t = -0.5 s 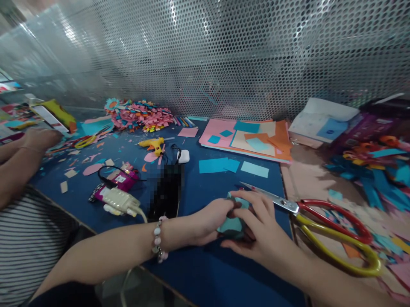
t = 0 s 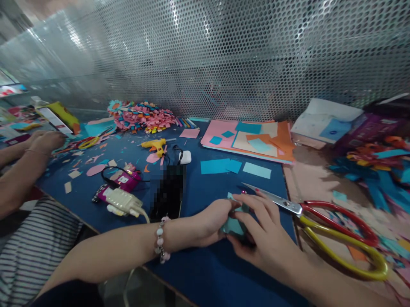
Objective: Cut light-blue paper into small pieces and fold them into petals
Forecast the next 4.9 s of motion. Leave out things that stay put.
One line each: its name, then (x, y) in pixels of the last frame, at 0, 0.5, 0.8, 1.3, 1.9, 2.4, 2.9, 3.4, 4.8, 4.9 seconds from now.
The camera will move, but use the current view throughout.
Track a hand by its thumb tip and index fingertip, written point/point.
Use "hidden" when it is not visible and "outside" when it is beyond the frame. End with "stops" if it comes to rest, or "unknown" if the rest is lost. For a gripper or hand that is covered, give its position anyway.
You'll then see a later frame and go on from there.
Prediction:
stack of light-blue paper squares: (234, 220) (234, 215) (243, 224) (248, 213) (246, 206) (245, 204) (247, 200) (250, 197) (253, 195) (254, 195)
left hand: (242, 206)/(251, 209) (244, 206)/(248, 212) (256, 206)/(264, 230) (255, 201)/(268, 221) (249, 193)/(261, 202) (249, 195)/(253, 193) (245, 191)/(249, 192) (243, 189)/(249, 191) (246, 190)/(253, 188) (246, 191)/(255, 190)
right hand: (236, 228)/(231, 217) (242, 227)/(238, 230) (254, 205)/(254, 196) (255, 198)/(255, 199) (254, 196)/(253, 212) (251, 196)/(246, 203) (257, 194)/(254, 204) (263, 189)/(255, 190) (266, 187)/(265, 193) (267, 187)/(264, 190)

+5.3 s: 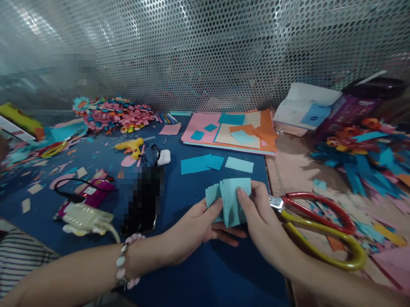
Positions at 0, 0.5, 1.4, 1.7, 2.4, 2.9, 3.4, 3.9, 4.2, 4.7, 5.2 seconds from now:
stack of light-blue paper squares: (229, 200) (224, 200) (223, 210) (228, 217) (224, 216) (218, 228) (221, 237) (219, 232) (227, 236) (231, 216) (230, 221)
left hand: (224, 197)/(236, 199) (234, 208)/(240, 203) (234, 226)/(240, 226) (229, 245)/(238, 240) (232, 230)/(239, 229) (232, 238)/(237, 228) (236, 256)/(249, 229) (236, 249)/(250, 243) (237, 245)/(257, 238) (224, 226)/(232, 221) (233, 226)/(225, 232)
right hand: (241, 190)/(239, 191) (233, 195)/(234, 178) (234, 210)/(222, 185) (221, 218)/(222, 205) (209, 243)/(224, 192) (220, 243)/(214, 197) (208, 239)/(208, 207) (220, 259)/(218, 225) (246, 238)/(238, 237) (235, 232)/(231, 210) (239, 216)/(244, 213)

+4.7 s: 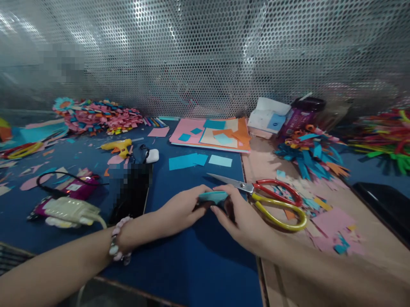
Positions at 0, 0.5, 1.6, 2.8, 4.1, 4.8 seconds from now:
stack of light-blue paper squares: (213, 198) (212, 200) (205, 214) stops
light-blue paper piece: hidden hidden (213, 187) (223, 187) stops
left hand: (207, 207)/(214, 203) (214, 203)/(207, 211) (210, 186)/(202, 193) (214, 197)/(219, 191) (212, 196)/(214, 191) (211, 190)/(212, 186)
right hand: (215, 208)/(212, 192) (218, 194)/(223, 194) (232, 200)/(226, 175) (220, 190)/(225, 189) (216, 193)/(220, 197) (219, 191)/(218, 189)

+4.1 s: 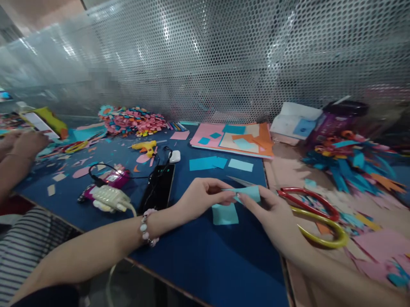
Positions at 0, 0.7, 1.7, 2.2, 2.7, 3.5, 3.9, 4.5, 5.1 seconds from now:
light-blue paper piece: (246, 194) (247, 192) (248, 192) (248, 192) (248, 193) (247, 196) (248, 195) (248, 197) (247, 203)
left hand: (236, 195)/(236, 192) (234, 190)/(234, 188) (234, 190)/(232, 188) (232, 187)/(229, 189) (236, 190)/(235, 190) (234, 192)/(234, 195) (235, 193)/(233, 196) (233, 197)/(231, 199) (234, 210)/(234, 208)
right hand: (239, 194)/(242, 199) (242, 192)/(240, 191) (245, 190)/(241, 189) (244, 190)/(241, 190) (243, 191)/(240, 194) (242, 193)/(240, 198) (245, 192)/(241, 198) (241, 194)/(243, 200) (238, 201)/(247, 210)

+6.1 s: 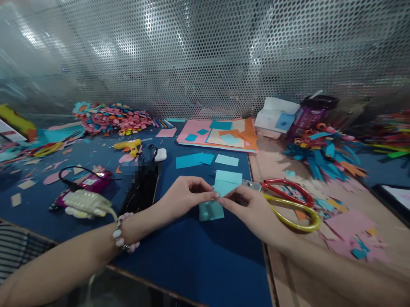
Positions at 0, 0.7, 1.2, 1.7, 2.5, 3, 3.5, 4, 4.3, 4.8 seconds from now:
light-blue paper piece: (227, 183) (227, 183) (226, 184) (224, 186) (223, 186) (222, 187) (216, 188) (213, 184) (215, 186) (229, 223)
large scissors with red and yellow handles: (268, 193) (268, 193) (268, 193) (268, 193) (268, 193) (268, 193) (268, 193) (268, 192) (266, 189) (224, 186)
left hand: (219, 195)/(215, 196) (221, 197)/(216, 197) (221, 198)/(215, 199) (223, 198)/(213, 200) (223, 198)/(211, 201) (217, 196)/(208, 197) (224, 200)/(221, 201) (223, 196)/(216, 200) (223, 198)/(219, 202) (231, 251)/(240, 244)
right hand: (219, 197)/(222, 200) (223, 194)/(230, 206) (226, 190)/(232, 203) (223, 195)/(228, 203) (227, 191)/(231, 197) (232, 188)/(239, 201) (225, 196)/(232, 207) (282, 202)/(279, 195) (276, 197)/(271, 186) (228, 204)/(227, 183)

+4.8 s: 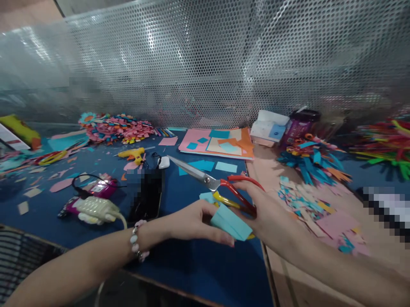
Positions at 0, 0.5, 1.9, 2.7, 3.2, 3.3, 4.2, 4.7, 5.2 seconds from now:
light-blue paper piece: (231, 223) (235, 232) (212, 184) (215, 190) stops
large scissors with red and yellow handles: (225, 190) (234, 190) (282, 214) (272, 223) stops
left hand: (234, 246)/(241, 241) (234, 254)/(247, 245) (219, 190)/(222, 198) (221, 199)/(226, 207) stops
right hand: (229, 206)/(228, 188) (242, 219)/(241, 182) (279, 219)/(272, 217) (280, 224)/(268, 228) unknown

